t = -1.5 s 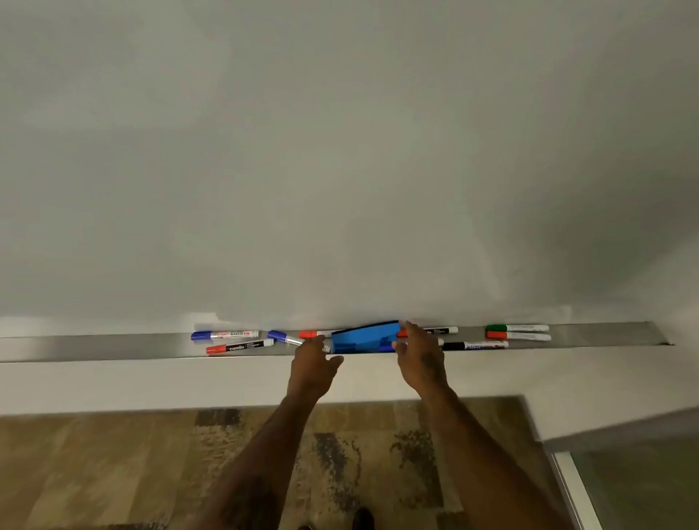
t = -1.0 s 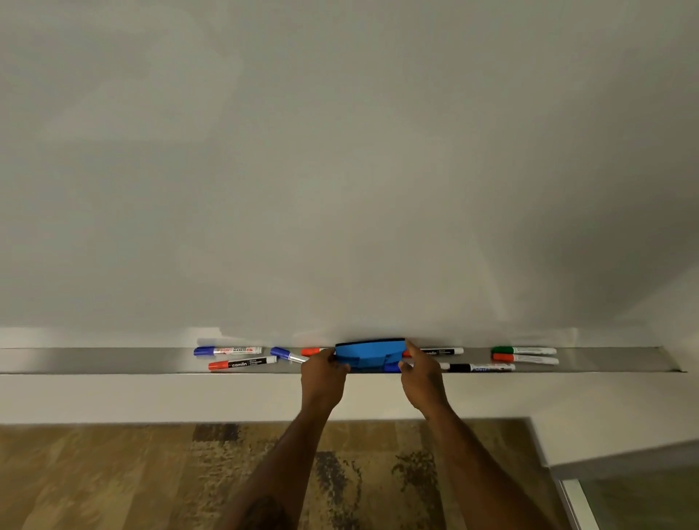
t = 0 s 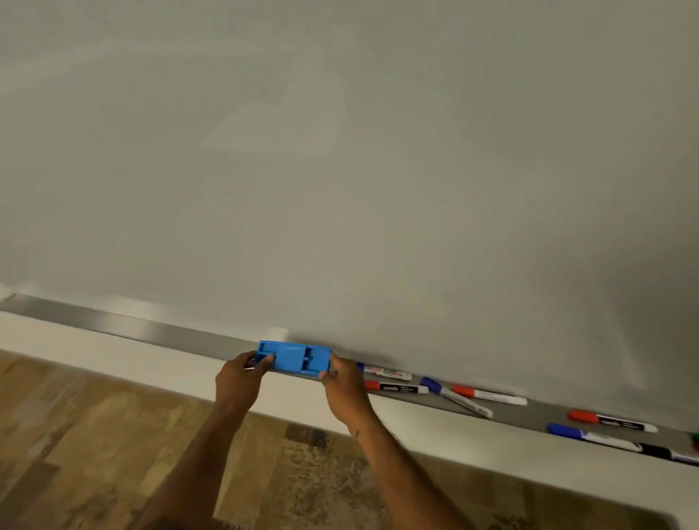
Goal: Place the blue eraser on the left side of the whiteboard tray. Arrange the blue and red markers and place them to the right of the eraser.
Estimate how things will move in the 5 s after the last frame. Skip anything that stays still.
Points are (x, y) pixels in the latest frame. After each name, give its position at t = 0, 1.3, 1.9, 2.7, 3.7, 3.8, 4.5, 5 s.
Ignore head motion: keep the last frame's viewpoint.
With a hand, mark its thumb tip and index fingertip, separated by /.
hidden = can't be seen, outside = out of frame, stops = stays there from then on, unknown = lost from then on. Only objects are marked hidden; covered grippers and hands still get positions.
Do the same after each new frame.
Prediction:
blue whiteboard eraser: (294, 358) (249, 351) stops
blue-capped marker with red lettering: (383, 372) (383, 372) (378, 385) (278, 412) (353, 373) stops
red-capped marker: (394, 387) (394, 387) (352, 399) (293, 416) (297, 392) (297, 390) (346, 382) (349, 380)
blue-capped marker: (457, 398) (456, 401) (467, 408) (350, 364) stops
left hand: (270, 354)/(258, 353) (412, 408)/(393, 372) (386, 390)/(392, 382) (281, 437)/(297, 403) (307, 398)/(307, 380) (303, 395)/(307, 383) (340, 387)/(345, 373) (328, 372)/(311, 363)
right hand: (323, 372)/(317, 358) (454, 421)/(451, 400) (465, 427)/(464, 408) (348, 396)/(349, 381) (381, 378)/(378, 372) (380, 379)/(379, 374) (369, 384)/(369, 378) (390, 379)/(386, 380)

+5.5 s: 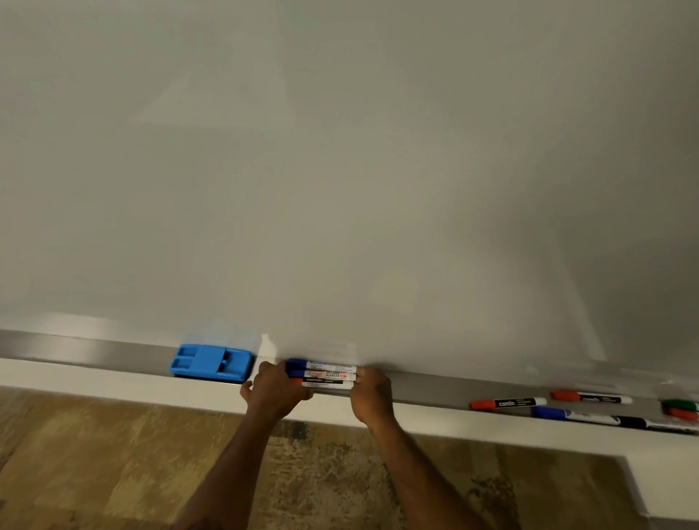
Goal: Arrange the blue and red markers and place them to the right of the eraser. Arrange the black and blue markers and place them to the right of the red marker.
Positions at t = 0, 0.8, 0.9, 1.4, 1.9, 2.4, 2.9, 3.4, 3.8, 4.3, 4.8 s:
red-capped marker: (508, 403) (518, 402) (511, 408) (451, 412) (364, 463) (335, 455) (343, 448) (344, 435) (399, 409) (412, 384) (407, 385)
red-capped marker: (591, 397) (591, 397) (595, 413) (567, 403) (421, 377) (407, 374) (408, 376) (411, 376) (412, 381) (416, 375) (408, 376)
blue-capped marker with blue end: (576, 416) (576, 416) (577, 418) (555, 408) (405, 383) (395, 380) (408, 383) (410, 385) (411, 391) stops
left hand: (312, 391)/(294, 372) (530, 420)/(518, 396) (521, 417)/(516, 400) (458, 425)/(459, 411) (369, 511)/(372, 474) (333, 495)/(339, 463) (343, 477)/(350, 453) (338, 467)/(352, 433) (393, 426)/(394, 391) (386, 406)/(379, 376) (397, 410)/(382, 377)
right hand: (355, 381)/(349, 375) (581, 437)/(578, 398) (580, 439)/(573, 410) (560, 428)/(551, 405) (412, 403)/(415, 383) (401, 410)/(403, 375) (411, 399)/(416, 387) (407, 400)/(411, 379) (438, 408)/(429, 399) (445, 380)/(445, 376) (449, 380)/(442, 380)

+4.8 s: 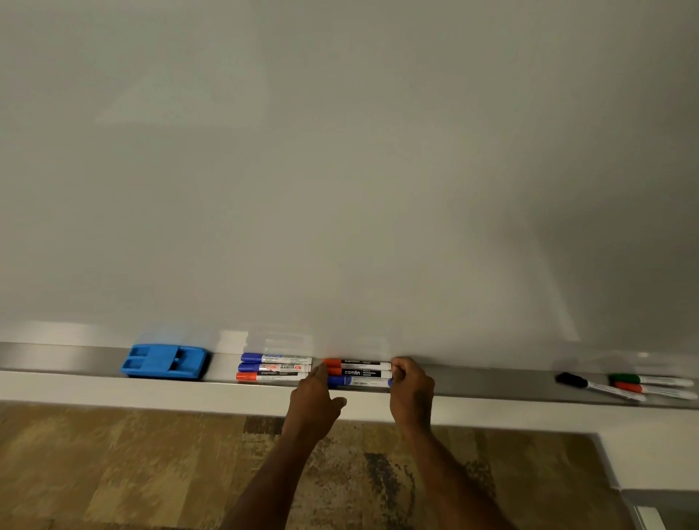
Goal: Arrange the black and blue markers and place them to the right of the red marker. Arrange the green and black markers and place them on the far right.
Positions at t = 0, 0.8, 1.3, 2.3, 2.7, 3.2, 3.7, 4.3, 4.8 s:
black-capped marker: (600, 387) (600, 387) (616, 397) (385, 415) (351, 419) (356, 418) (360, 419) (372, 413) (433, 389)
green-capped marker: (651, 379) (651, 379) (639, 385) (465, 369) (439, 367) stops
red-capped marker: (655, 390) (655, 390) (635, 395) (461, 378) (434, 374) (448, 386) (447, 377) (434, 377) (437, 376)
left hand: (347, 398)/(333, 366) (517, 409)/(510, 375) (606, 405)/(603, 376) (379, 451)/(380, 415) (339, 455)/(344, 418) (345, 455)/(349, 418) (351, 459)/(354, 420) (352, 460)/(364, 410) (414, 406)/(421, 387)
right hand: (398, 365)/(392, 366) (662, 411)/(645, 385) (653, 411)/(642, 377) (472, 372)/(462, 366) (436, 385)/(437, 369) (437, 395)/(440, 367) (424, 385)/(425, 363) (422, 393)/(430, 377) (459, 399)/(455, 375)

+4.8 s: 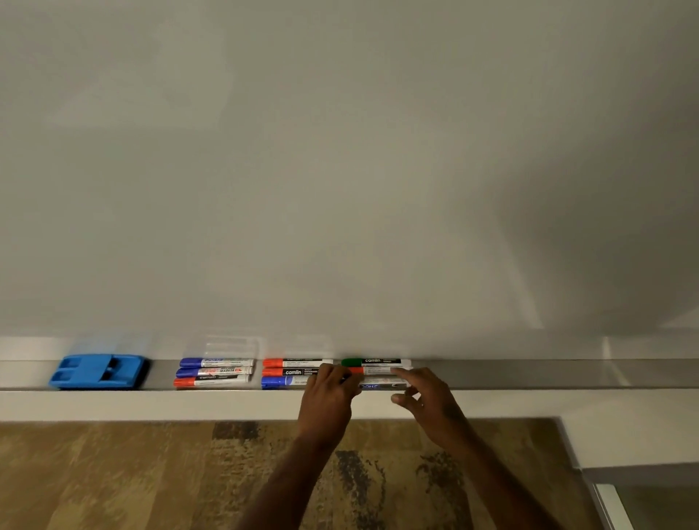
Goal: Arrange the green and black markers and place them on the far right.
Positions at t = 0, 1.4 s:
left hand: (353, 402)/(360, 383) (360, 387)/(352, 374)
right hand: (395, 393)/(392, 369) (417, 375)/(406, 369)

